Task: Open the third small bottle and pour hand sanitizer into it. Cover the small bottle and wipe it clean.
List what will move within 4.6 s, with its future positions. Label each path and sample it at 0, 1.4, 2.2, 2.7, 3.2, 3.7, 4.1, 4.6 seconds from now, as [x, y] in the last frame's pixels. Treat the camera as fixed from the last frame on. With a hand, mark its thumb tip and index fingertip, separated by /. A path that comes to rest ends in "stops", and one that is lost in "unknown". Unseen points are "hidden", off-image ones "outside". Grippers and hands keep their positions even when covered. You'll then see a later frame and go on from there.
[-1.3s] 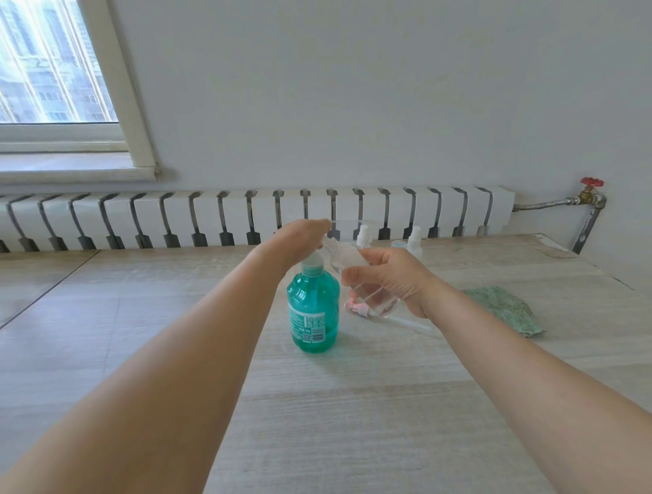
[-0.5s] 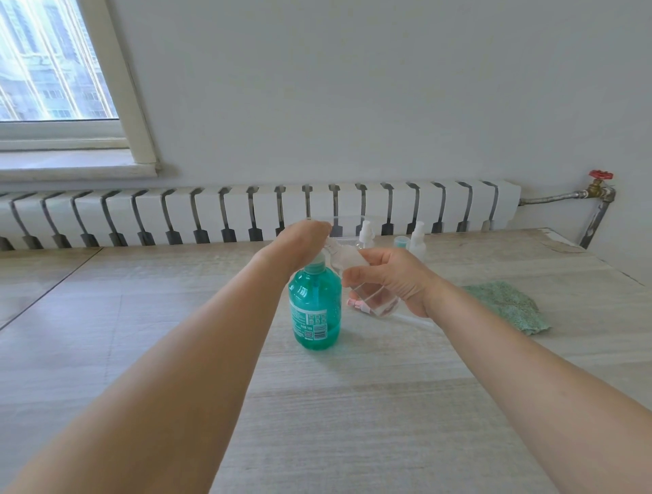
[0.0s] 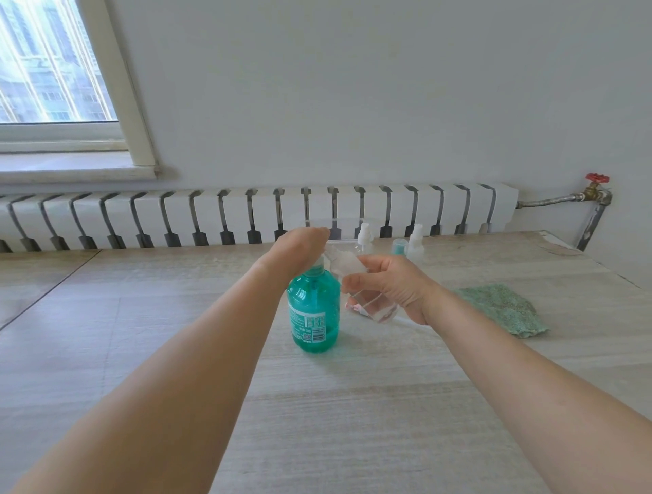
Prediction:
small clear pump bottle: [363, 283] [426, 296] [446, 318] [461, 317] [469, 316] [471, 315] [473, 318] [449, 308]
pink pump cap with tube: [357, 307] [357, 307] hidden hidden hidden hidden [396, 261] [418, 260]
left hand: [321, 228]/[320, 243] [385, 236]/[398, 237] [363, 312]/[367, 304] [362, 299]/[370, 272] [365, 277]/[375, 248] [364, 263]/[380, 239] [396, 252]/[400, 253] [420, 254]/[411, 233]
right hand: [339, 282]/[337, 265] [404, 294]/[411, 272] [426, 313]/[440, 292] [437, 310]/[454, 289] [443, 314]/[460, 291] [443, 318]/[462, 293] [446, 321]/[462, 295] [425, 311]/[437, 288]

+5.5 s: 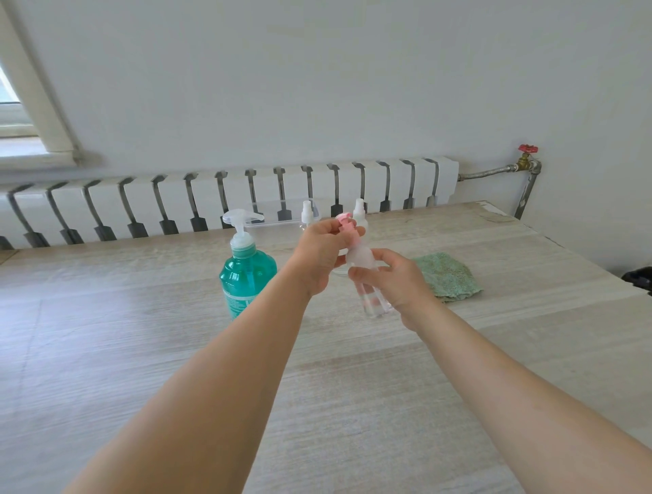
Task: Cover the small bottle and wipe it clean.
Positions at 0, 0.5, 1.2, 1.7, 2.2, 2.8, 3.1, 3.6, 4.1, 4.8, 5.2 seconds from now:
small clear pump bottle: [368, 278] [360, 276] [357, 272] [356, 270] [362, 273] [382, 276] [401, 277] [379, 272] [370, 270] [371, 299] [372, 291]
pink pump cap with tube: [347, 225] [342, 219] [340, 213] [344, 210] [345, 218] [367, 226] [400, 228] [383, 225] [372, 227] [380, 215] [381, 216]
green cloth: [445, 276] [445, 276] [445, 276] [445, 276] [445, 276] [445, 276] [445, 276] [435, 269] [396, 251] [383, 263] [387, 258]
left hand: [358, 231]/[360, 225] [354, 222]/[355, 216] [356, 214]/[359, 216] [356, 219]/[361, 218] [362, 221]/[360, 224] [364, 218]/[375, 224] [404, 269]/[410, 260] [394, 283]/[390, 261] [383, 280]/[381, 269] [372, 294]/[385, 283] [373, 281]/[388, 275]
right hand: [346, 270]/[356, 256] [342, 263]/[348, 249] [340, 257]/[343, 245] [339, 255]/[341, 245] [343, 261]/[346, 249] [364, 263]/[365, 249] [387, 262]/[396, 248] [405, 288]/[430, 263] [400, 220]/[380, 232] [375, 246]/[372, 241] [380, 238]/[372, 237]

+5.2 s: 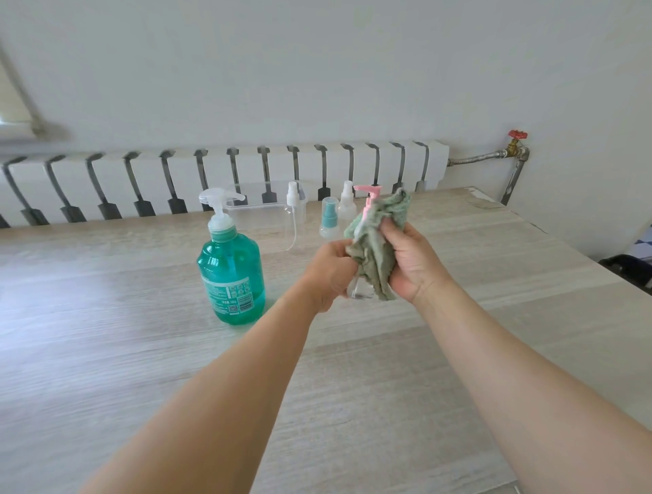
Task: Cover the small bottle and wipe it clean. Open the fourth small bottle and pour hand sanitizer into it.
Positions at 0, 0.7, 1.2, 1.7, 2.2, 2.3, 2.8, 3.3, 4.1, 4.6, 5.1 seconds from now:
small clear pump bottle: [360, 277] [361, 248] [376, 254] [368, 249] [352, 253] [334, 245] [316, 242] [359, 234] [367, 233] stops
pink pump cap with tube: [371, 199] [372, 186] [370, 200] [361, 190] [337, 198] [326, 192] [311, 198] [358, 191] [373, 196] stops
green cloth: [377, 242] [367, 255] [375, 262] [371, 267] [359, 272] [372, 271] [399, 266] [431, 277] stops
small clear spray bottle: [293, 228] [293, 228] [293, 228] [293, 228] [293, 228] [293, 228] [293, 228] [293, 228] [293, 218] [307, 228] [333, 270]
white spray cap with tube: [292, 194] [292, 194] [292, 194] [292, 194] [292, 194] [292, 194] [292, 194] [292, 194] [288, 193] [304, 193] [322, 218]
left hand: [361, 267]/[377, 260] [365, 249]/[376, 241] [354, 241]/[365, 231] [375, 216]/[379, 213] [364, 220]/[356, 216] [350, 214]/[335, 204] [331, 217]/[314, 203] [316, 205]/[316, 213] [303, 235]/[281, 222] [332, 245]/[306, 239] [313, 232]/[328, 218]
right hand: [370, 221]/[361, 221] [350, 225]/[343, 229] [372, 233]/[372, 243] [361, 247]/[352, 244] [355, 242]/[348, 256] [366, 247]/[365, 261] [397, 251]/[407, 235] [346, 247]/[355, 245] [362, 252]/[374, 243] [338, 242]/[345, 238] [321, 259]/[324, 250]

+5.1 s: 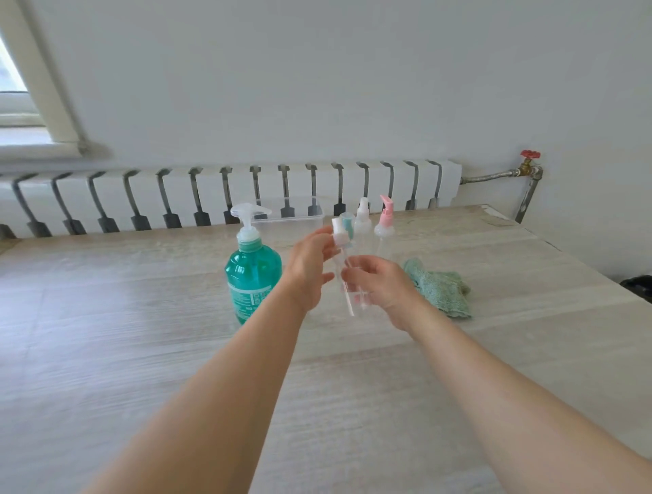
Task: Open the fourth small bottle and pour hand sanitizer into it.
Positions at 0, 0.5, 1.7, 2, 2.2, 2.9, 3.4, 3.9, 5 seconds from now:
small clear spray bottle: [351, 280] [350, 290] [353, 280] [383, 284] [405, 280] [388, 279] [379, 277] [333, 272] [277, 234]
white spray cap with tube: [340, 232] [330, 237] [327, 224] [306, 217] [298, 223] [320, 256] [336, 280] [326, 286] [326, 286]
left hand: [331, 245]/[345, 232] [352, 236]/[333, 235] [330, 223]/[335, 224] [320, 212]/[310, 220] [307, 213]/[304, 229] [338, 278]/[328, 283] [328, 271]/[327, 265] [306, 205]/[317, 205] [257, 190]/[263, 200]
right hand: [338, 271]/[341, 262] [333, 282]/[337, 266] [337, 278]/[343, 259] [371, 297]/[376, 271] [405, 292]/[405, 265] [372, 291]/[383, 264] [364, 283]/[376, 260] [321, 263]/[334, 240] [283, 244]/[293, 212]

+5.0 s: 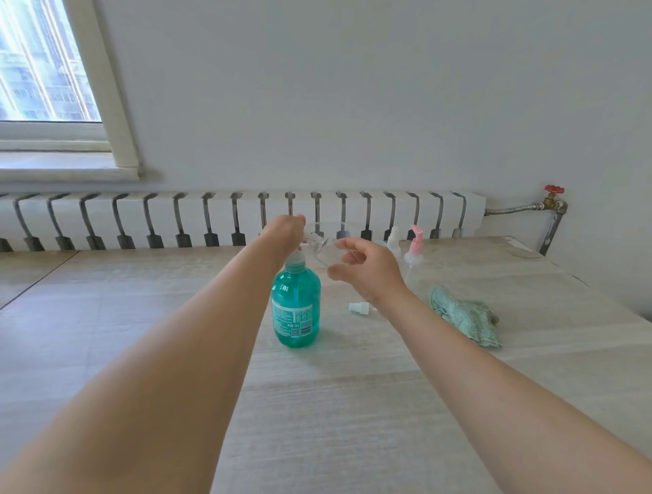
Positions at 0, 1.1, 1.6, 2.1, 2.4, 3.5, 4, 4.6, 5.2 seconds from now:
small clear spray bottle: [336, 260] [345, 269] [344, 269] [344, 268] [344, 274] [343, 276] [345, 269] [344, 273] [345, 267]
left hand: [302, 218]/[305, 226] [307, 234]/[310, 237] [310, 231]/[306, 240] [305, 228]/[307, 238] [309, 232]/[311, 241] [309, 234]/[309, 239] [308, 226]/[309, 233] [306, 231]/[305, 239] [308, 223]/[307, 234]
right hand: [326, 268]/[335, 238] [320, 271]/[330, 249] [325, 263]/[332, 250] [325, 257]/[329, 247] [325, 265]/[329, 255] [325, 265]/[328, 256] [326, 259]/[328, 249] [326, 265]/[328, 252] [326, 260]/[329, 245]

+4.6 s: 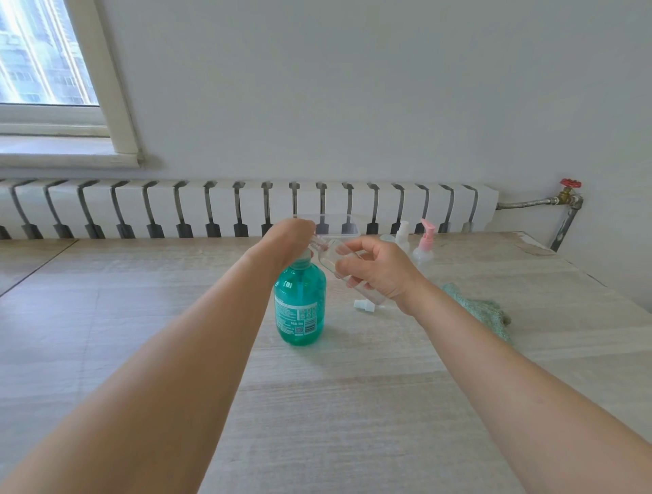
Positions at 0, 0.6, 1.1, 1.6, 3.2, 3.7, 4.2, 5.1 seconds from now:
left hand: [311, 225]/[310, 233] [314, 216]/[312, 227] [315, 230]/[314, 233] [308, 220]/[305, 228] [306, 245]/[306, 230] unknown

